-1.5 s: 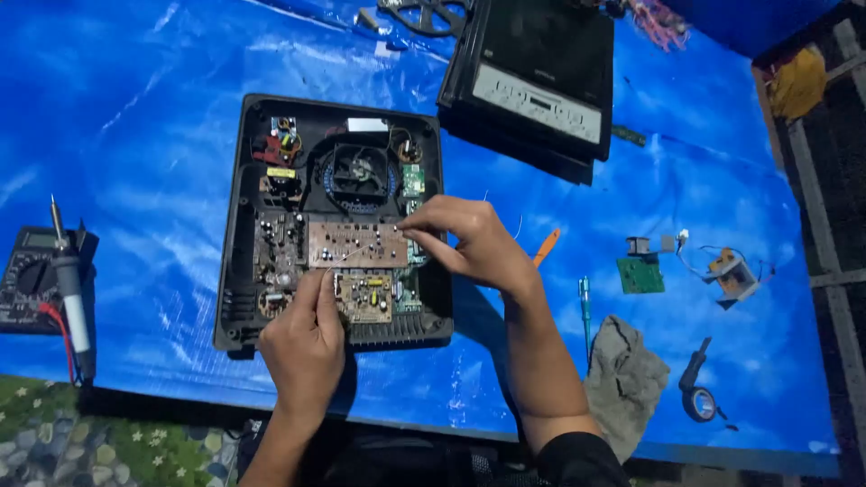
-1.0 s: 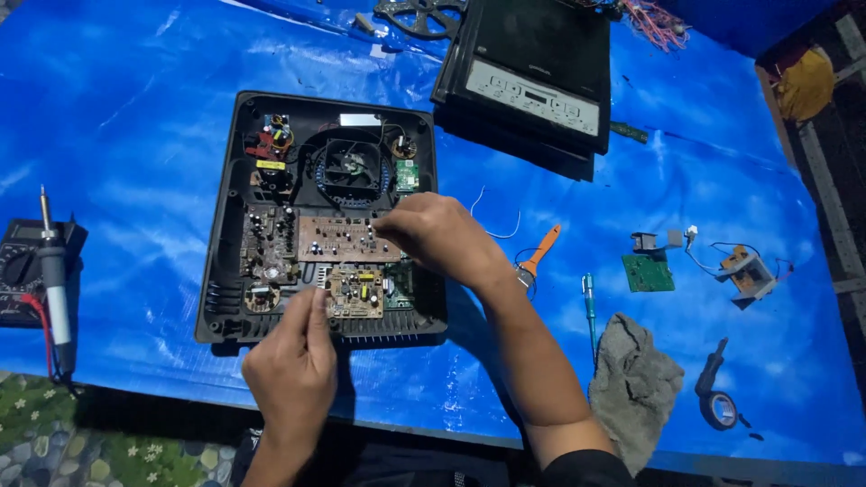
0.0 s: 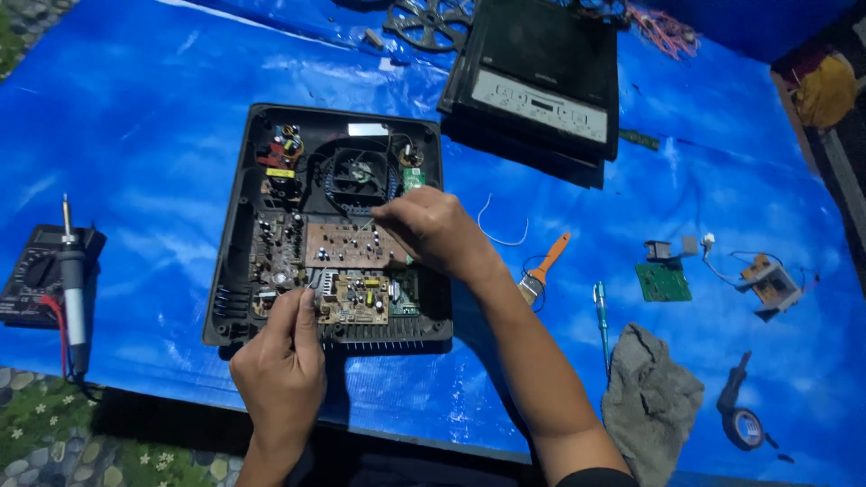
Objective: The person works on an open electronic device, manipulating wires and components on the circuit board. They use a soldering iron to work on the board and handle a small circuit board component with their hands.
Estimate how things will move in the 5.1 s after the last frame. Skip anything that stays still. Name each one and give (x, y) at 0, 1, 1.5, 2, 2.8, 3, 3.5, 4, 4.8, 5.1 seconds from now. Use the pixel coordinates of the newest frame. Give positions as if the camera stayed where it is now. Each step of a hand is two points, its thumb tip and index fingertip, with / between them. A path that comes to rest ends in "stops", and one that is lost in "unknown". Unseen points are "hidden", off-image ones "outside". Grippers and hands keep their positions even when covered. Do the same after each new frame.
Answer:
short thin grey-white wire: (315, 276) (367, 205) (368, 179) (373, 181) (372, 185) (374, 183) stops
left hand: (305, 301)/(308, 294) (350, 237)/(351, 246) (356, 198)/(349, 201) (359, 194)/(350, 199) (362, 196)/(354, 197) (365, 196)/(357, 194) (366, 195)/(357, 198) (362, 194)/(357, 191) (358, 195)/(352, 195) (359, 196)/(351, 194)
right hand: (381, 220)/(383, 217) (394, 199)/(397, 191) (390, 196)/(390, 191) (394, 197)/(391, 190) (382, 197)/(381, 191) (383, 196)/(381, 189) stops

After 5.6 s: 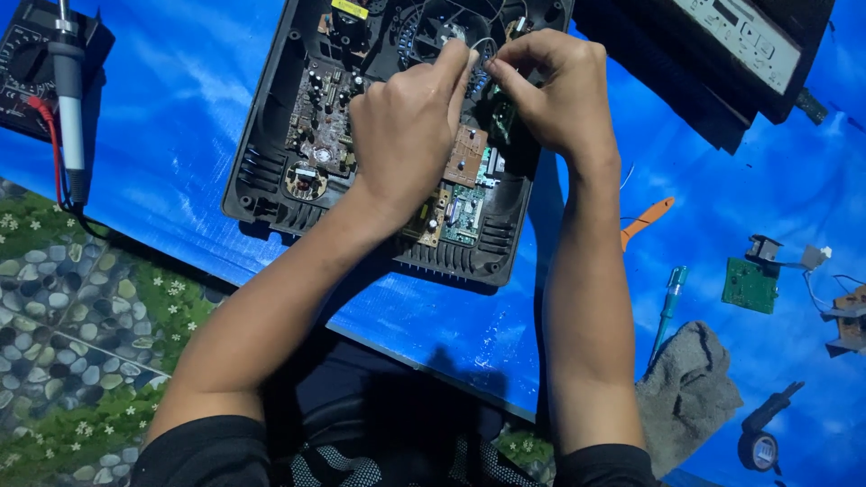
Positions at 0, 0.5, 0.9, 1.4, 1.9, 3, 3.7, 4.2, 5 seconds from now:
short thin grey-white wire: (486, 41) (486, 42) (480, 48) (473, 49) (471, 48) (465, 58) (464, 85) stops
left hand: (463, 60)/(453, 50) (462, 64)/(452, 57) (460, 65)/(449, 65) (454, 69)/(445, 61) (453, 68)/(444, 65) (450, 76)/(437, 78) (451, 92)/(447, 91) (430, 88)/(428, 84) (414, 95)/(422, 102)
right hand: (493, 65)/(498, 58) (492, 72)/(496, 64) (487, 82)/(493, 76) (476, 79)/(480, 69) (479, 74)/(482, 64) (478, 74)/(481, 58) (479, 88)/(470, 71) (505, 73)/(494, 56) (503, 72)/(506, 53)

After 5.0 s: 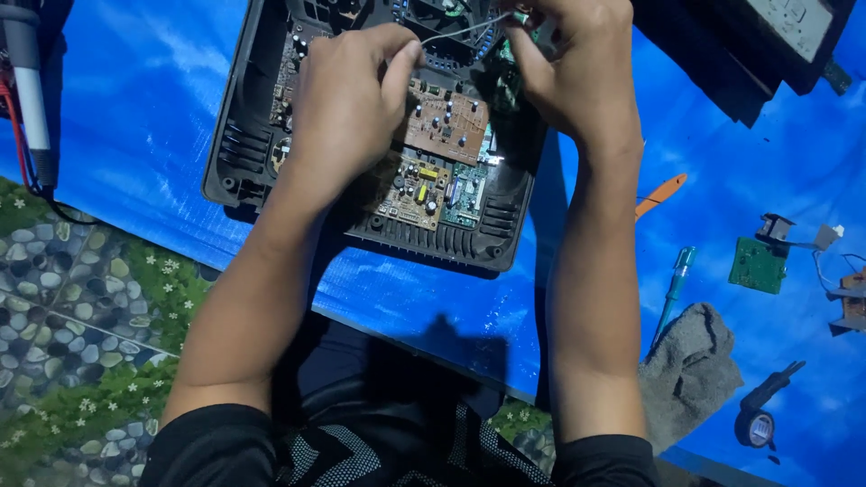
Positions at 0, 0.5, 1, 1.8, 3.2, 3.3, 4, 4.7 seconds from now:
short thin grey-white wire: (464, 30) (442, 60) (451, 65) (439, 84) hidden hidden hidden hidden
left hand: (404, 51)/(415, 58) (418, 64)/(427, 56) (423, 65)/(436, 75) (403, 92)/(404, 73) (408, 108)/(414, 95) (406, 108)/(413, 98) (396, 112)/(407, 101) (397, 113)/(406, 111)
right hand: (509, 22)/outside (461, 66)/(456, 51) (480, 69)/(476, 55) (487, 109)/(474, 83) (473, 114)/(483, 88) (473, 113)/(483, 89) (477, 111)/(475, 88) (478, 109)/(475, 89)

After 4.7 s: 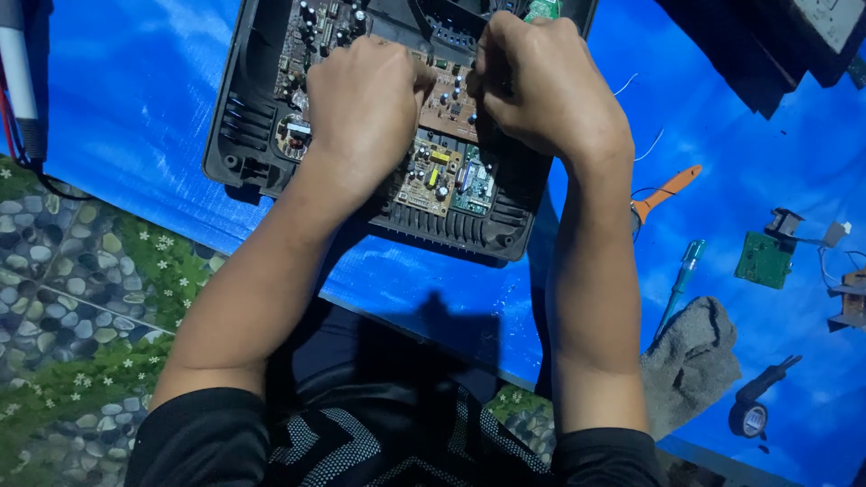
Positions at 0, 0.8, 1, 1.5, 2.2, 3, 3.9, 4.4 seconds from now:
left hand: (408, 90)/(418, 88) (409, 89)/(422, 82) (421, 84)/(423, 71) (420, 84)/(421, 66) (410, 81)/(425, 76) (409, 83)/(421, 91) stops
right hand: (496, 89)/(493, 67) (495, 88)/(492, 68) (496, 91)/(492, 66) (495, 93)/(488, 75) (484, 80)/(483, 75) (485, 75)/(485, 66) (484, 86)/(488, 66) (487, 89)/(485, 80)

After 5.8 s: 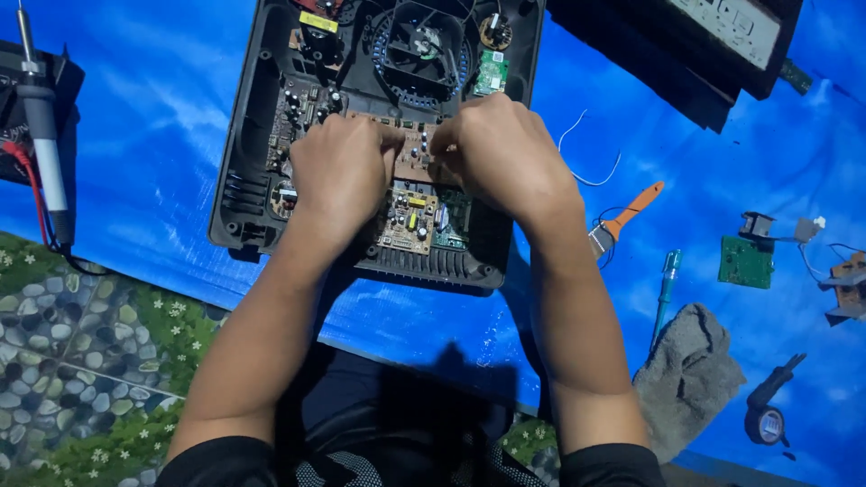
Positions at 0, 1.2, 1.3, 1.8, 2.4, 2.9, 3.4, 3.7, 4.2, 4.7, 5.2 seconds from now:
right hand: (460, 163)/(446, 155) (453, 156)/(464, 143) (453, 152)/(465, 143) (457, 155)/(464, 142) (450, 152)/(460, 144) (451, 152)/(460, 142) (455, 155)/(461, 145) (453, 153)/(459, 143) (454, 155)/(465, 145) (448, 154)/(458, 146) (443, 154)/(458, 146)

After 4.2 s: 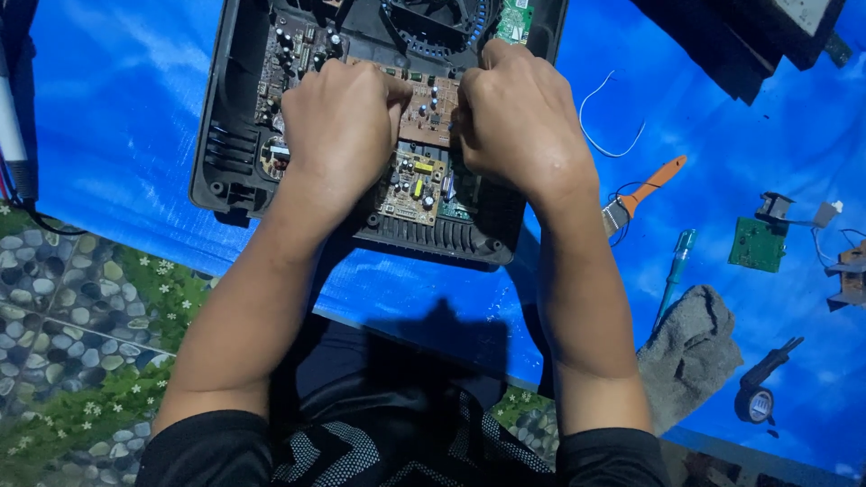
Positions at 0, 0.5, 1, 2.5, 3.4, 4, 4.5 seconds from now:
right hand: (471, 111)/(484, 100) (465, 110)/(477, 101) (459, 110)/(477, 101) (464, 102)/(471, 94) (465, 102)/(473, 97) (462, 101)/(471, 96) (477, 89)/(482, 91)

